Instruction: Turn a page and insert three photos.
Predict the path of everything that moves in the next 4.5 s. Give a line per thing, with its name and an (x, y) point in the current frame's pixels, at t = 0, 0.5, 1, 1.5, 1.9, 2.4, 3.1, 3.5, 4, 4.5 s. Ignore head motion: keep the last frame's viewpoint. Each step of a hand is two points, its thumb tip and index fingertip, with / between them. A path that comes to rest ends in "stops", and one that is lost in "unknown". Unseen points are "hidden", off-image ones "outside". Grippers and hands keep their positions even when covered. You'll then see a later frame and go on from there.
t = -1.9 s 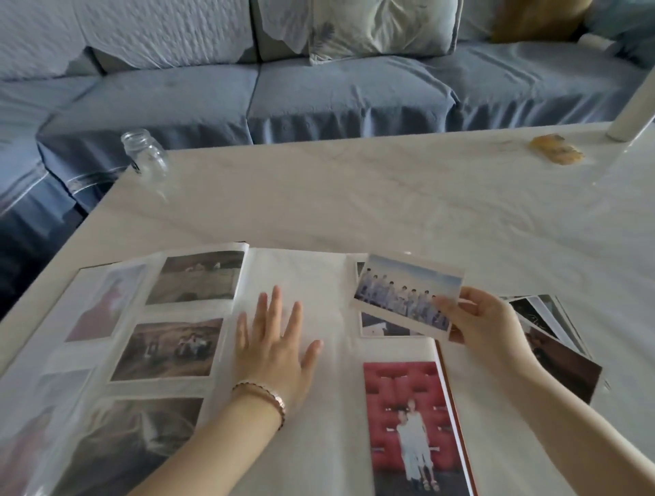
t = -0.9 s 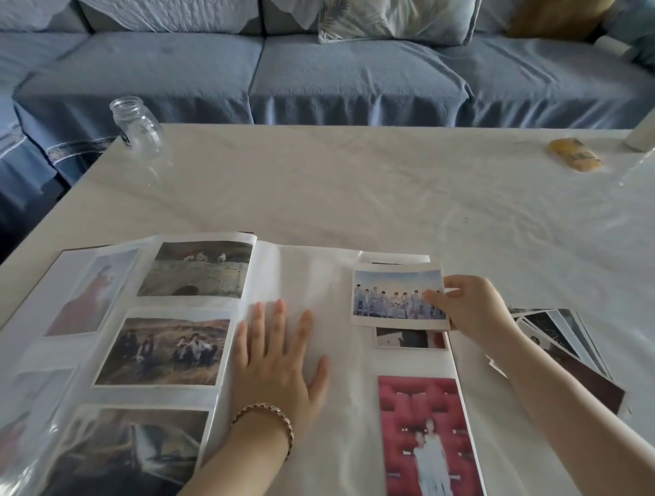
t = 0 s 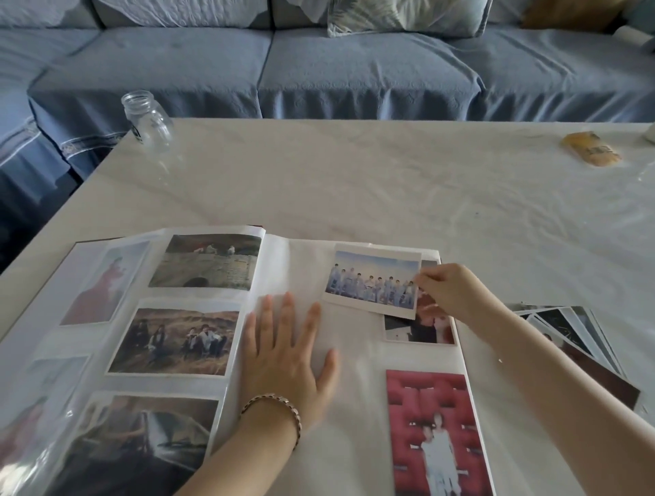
blue-toned group photo: (372, 280) (327, 275) (319, 274) (312, 274) (306, 273) stops
brown photo of three children: (583, 368) (583, 368) (583, 368) (583, 368) (583, 368) (583, 368) (583, 368) (573, 374) (505, 346) (423, 362)
left hand: (326, 349)/(308, 313) (327, 349)/(308, 315) (327, 348)/(309, 313) (327, 347)/(307, 310) (327, 347)/(307, 310) (326, 349)/(306, 313) (324, 350)/(304, 318) (327, 348)/(306, 315) (405, 321)/(388, 337) (357, 326)/(360, 317)
right hand: (420, 281)/(415, 298) (365, 269)/(361, 263) (350, 270)/(359, 280) (360, 275)/(360, 283) (356, 277)/(360, 269) (316, 277)/(306, 257) (509, 379)/(516, 335) (529, 363)/(526, 350) (494, 354)/(471, 324) (458, 352)/(456, 325)

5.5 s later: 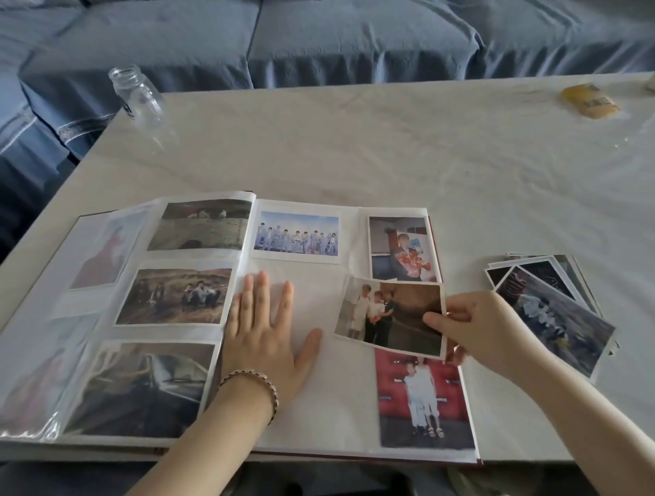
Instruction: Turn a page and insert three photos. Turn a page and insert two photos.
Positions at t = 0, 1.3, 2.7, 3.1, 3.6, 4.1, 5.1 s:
brown photo of three children: (392, 316) (300, 303) (284, 304) (293, 304) stops
outdoor hillside group photo: (553, 320) (553, 320) (553, 320) (553, 320) (535, 317) (525, 298) (435, 322)
left hand: (310, 319)/(276, 301) (241, 254)/(263, 237) (239, 255)/(263, 235) (290, 277)/(272, 233) (374, 324)/(369, 275) (372, 299)/(368, 283) (282, 285)/(290, 259)
right hand: (421, 316)/(422, 328) (350, 285)/(348, 300) (345, 294)/(351, 303) (379, 290)/(378, 289) (488, 328)/(503, 281) (535, 301)/(516, 279) (464, 330)/(454, 312)

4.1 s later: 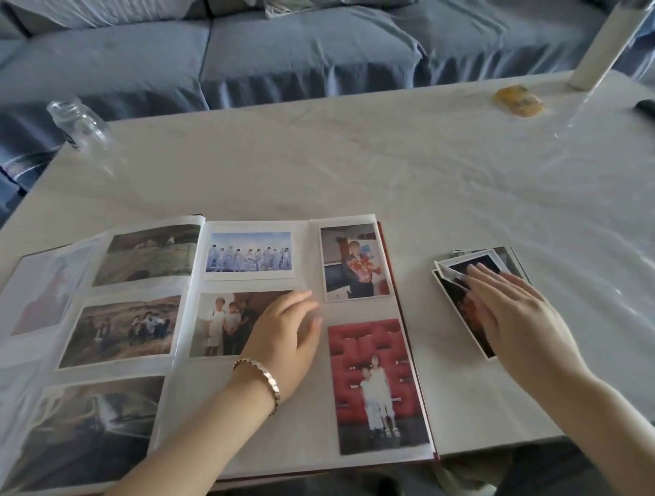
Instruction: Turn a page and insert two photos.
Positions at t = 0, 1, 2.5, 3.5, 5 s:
outdoor hillside group photo: (476, 289) (377, 335) (305, 408) (247, 416) (193, 390)
left hand: (323, 308)/(321, 293) (231, 306)/(242, 277) (228, 312)/(245, 280) (227, 314)/(245, 280) (230, 306)/(243, 278)
right hand: (471, 294)/(455, 274) (406, 329)/(396, 313) (351, 374)/(352, 383) (294, 372)/(304, 379) (317, 349)/(323, 351)

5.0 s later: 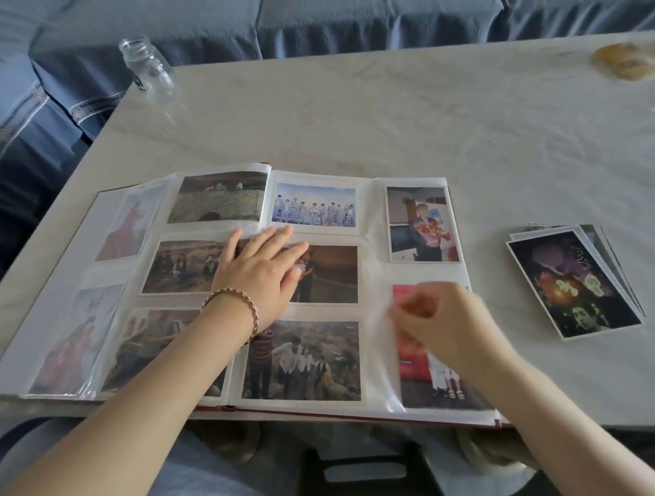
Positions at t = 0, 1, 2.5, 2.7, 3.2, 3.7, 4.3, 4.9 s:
narrow album page with photos: (428, 273) (397, 269) (334, 277) stops
dark photo with colorful figures: (573, 282) (573, 282) (573, 282) (573, 282) (583, 252) (420, 230) (347, 192) (346, 192)
left hand: (298, 256)/(310, 230) (403, 232)/(403, 239) (329, 312)/(370, 270) (399, 282)/(402, 253) (373, 271)/(372, 278) (423, 239)/(428, 241) (323, 187)/(298, 127) (322, 185)/(305, 129)
right hand: (387, 306)/(393, 309) (407, 277)/(403, 256) (485, 286)/(488, 253) (510, 282)/(548, 243) (567, 258)/(565, 241) (423, 260)/(404, 235) (431, 280)/(438, 248) (431, 284)/(437, 260)

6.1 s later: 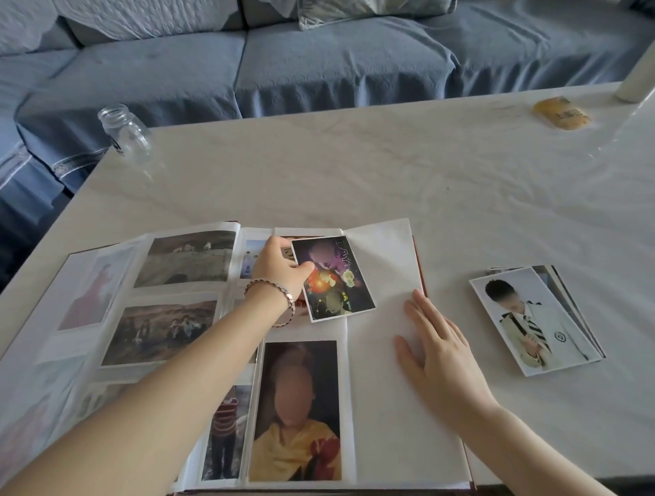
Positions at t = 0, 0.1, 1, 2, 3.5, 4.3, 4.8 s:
dark photo with colorful figures: (332, 277) (333, 275) (383, 274) stops
portrait photo of boy in white jacket: (534, 319) (534, 319) (534, 319) (534, 319) (534, 319) (421, 299) (406, 329)
left hand: (311, 260)/(291, 243) (310, 257)/(296, 238) (353, 280)/(347, 254) (358, 269)/(351, 264) (384, 278)/(380, 246) (428, 302)/(435, 303) (379, 321)/(375, 312)
right hand: (397, 341)/(404, 311) (396, 337)/(403, 307) (398, 336)/(423, 303) (398, 335)/(423, 301) (482, 329)/(502, 289) (435, 341)/(413, 304) (439, 333)/(425, 330)

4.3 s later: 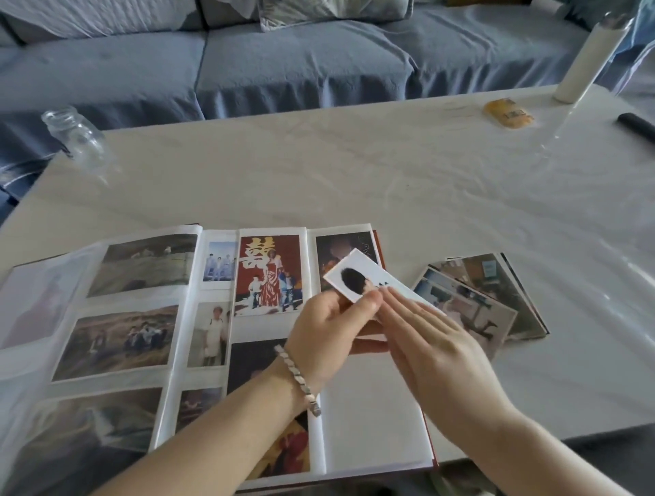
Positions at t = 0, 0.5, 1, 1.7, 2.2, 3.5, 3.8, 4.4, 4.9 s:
portrait photo of boy in white jacket: (377, 289) (366, 319) (344, 328) (271, 342) (269, 347) (262, 360) (291, 398) (250, 349) (277, 377)
family photo with red carpet: hidden hidden (448, 306) (467, 322) stops
left hand: (382, 291)/(391, 292) (340, 314)/(336, 306) (317, 312)/(309, 312) (242, 314)/(233, 305) (245, 320)/(234, 314) (238, 332)/(221, 339) (268, 364)/(255, 361) (219, 316)/(212, 312) (252, 341)/(246, 334)
right hand: (391, 328)/(371, 295) (396, 321)/(384, 320) (453, 295)/(460, 288) (345, 380)/(356, 318) (345, 384)/(356, 322) (351, 397)/(352, 364) (354, 403)/(351, 361) (324, 441)/(303, 382) (337, 417)/(328, 398)

